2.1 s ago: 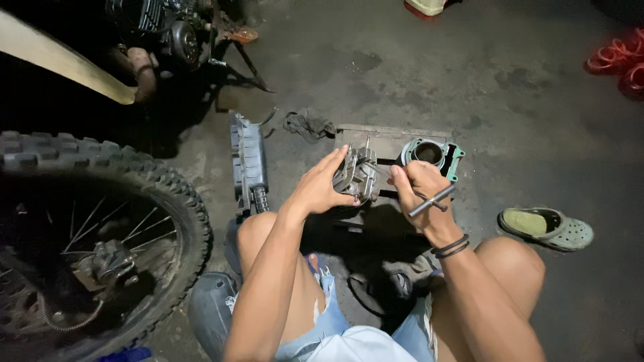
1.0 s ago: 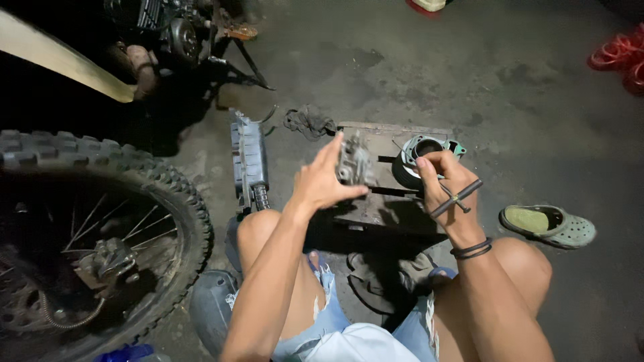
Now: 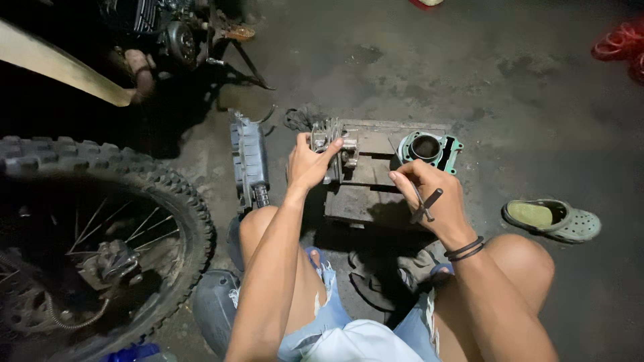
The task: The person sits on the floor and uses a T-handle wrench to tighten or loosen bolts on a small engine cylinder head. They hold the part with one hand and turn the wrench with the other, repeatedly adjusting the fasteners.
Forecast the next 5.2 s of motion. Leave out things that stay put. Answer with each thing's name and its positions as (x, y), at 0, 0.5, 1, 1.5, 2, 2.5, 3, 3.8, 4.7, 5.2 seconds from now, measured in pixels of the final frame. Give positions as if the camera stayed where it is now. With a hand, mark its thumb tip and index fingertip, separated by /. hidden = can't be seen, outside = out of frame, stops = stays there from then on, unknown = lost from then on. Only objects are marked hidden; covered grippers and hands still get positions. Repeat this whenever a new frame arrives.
silver engine cylinder head: (333, 147) (334, 148) (342, 153) (346, 158) (345, 158) (330, 148) (347, 182) (337, 202) (329, 203) (332, 204)
T-handle wrench: (414, 187) (420, 177) (425, 176) (422, 176) (425, 178) (429, 175) (441, 190) (389, 207) (369, 211) (415, 200)
left hand: (345, 142)/(315, 138) (344, 145)/(313, 142) (358, 169)/(321, 143) (356, 181)/(324, 147) (355, 184)/(323, 147) (341, 155)/(313, 139) (346, 194)/(335, 158) (333, 220)/(323, 168) (314, 193)/(308, 184) (321, 196)/(313, 180)
right hand: (397, 174)/(396, 175) (401, 169)/(401, 159) (406, 165)/(407, 157) (402, 168)/(404, 157) (412, 164)/(404, 156) (416, 162)/(410, 156) (422, 175)/(418, 167) (371, 211)/(374, 196) (348, 215)/(355, 202) (399, 185)/(401, 188)

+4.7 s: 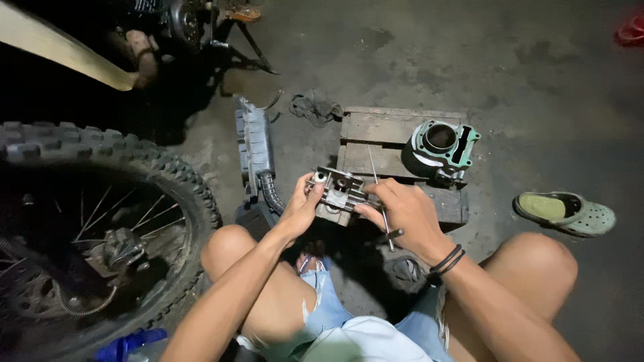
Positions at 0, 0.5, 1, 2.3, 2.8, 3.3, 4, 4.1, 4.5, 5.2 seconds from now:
silver engine cylinder head: (339, 194) (342, 195) (344, 195) (340, 179) (350, 176) (355, 181) stops
T-handle wrench: (381, 203) (431, 192) (427, 193) (390, 203) (394, 201) (450, 189) (417, 226) stops
left hand: (324, 184)/(318, 174) (332, 187)/(322, 169) (340, 186)/(318, 164) (363, 213)/(330, 160) (362, 208)/(346, 161) (361, 214)/(363, 164) (367, 215)/(365, 165) stops
right hand: (360, 207)/(367, 193) (415, 177)/(416, 180) (407, 182)/(407, 185) (368, 203)/(382, 197) (375, 202)/(385, 195) (421, 177)/(423, 149) (408, 221)/(410, 221) (408, 218)/(410, 220) (402, 219)/(405, 220) (403, 218)/(405, 222)

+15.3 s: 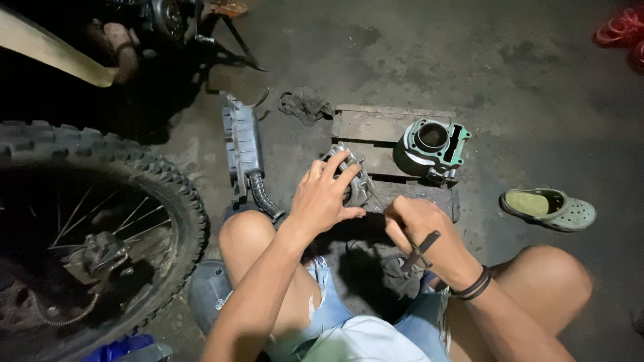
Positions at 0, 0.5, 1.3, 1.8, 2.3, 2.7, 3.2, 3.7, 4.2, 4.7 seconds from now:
left hand: (359, 214)/(356, 169) (360, 215)/(355, 169) (360, 214)/(357, 169) (360, 215)/(356, 169) (361, 216)/(357, 169) (360, 215)/(356, 169) (359, 215)/(357, 168) (362, 217)/(359, 152) stops

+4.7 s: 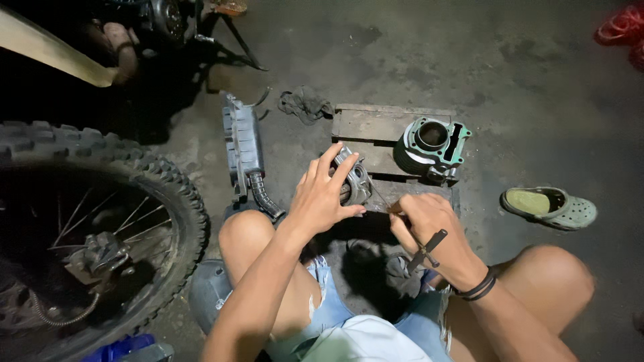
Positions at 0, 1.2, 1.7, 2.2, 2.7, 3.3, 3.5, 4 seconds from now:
T-handle wrench: (404, 224) (405, 224) (429, 211) (415, 218) (417, 242) stops
left hand: (361, 213)/(356, 155) (360, 214)/(353, 154) (357, 215)/(340, 149) (352, 225)/(348, 160) (348, 231)/(349, 170) stops
right hand: (396, 214)/(399, 221) (393, 217)/(397, 217) (416, 204)/(415, 199) (395, 212)/(391, 199) (390, 221)/(398, 230) (390, 222)/(399, 233) (390, 224)/(401, 236) (390, 225)/(402, 239)

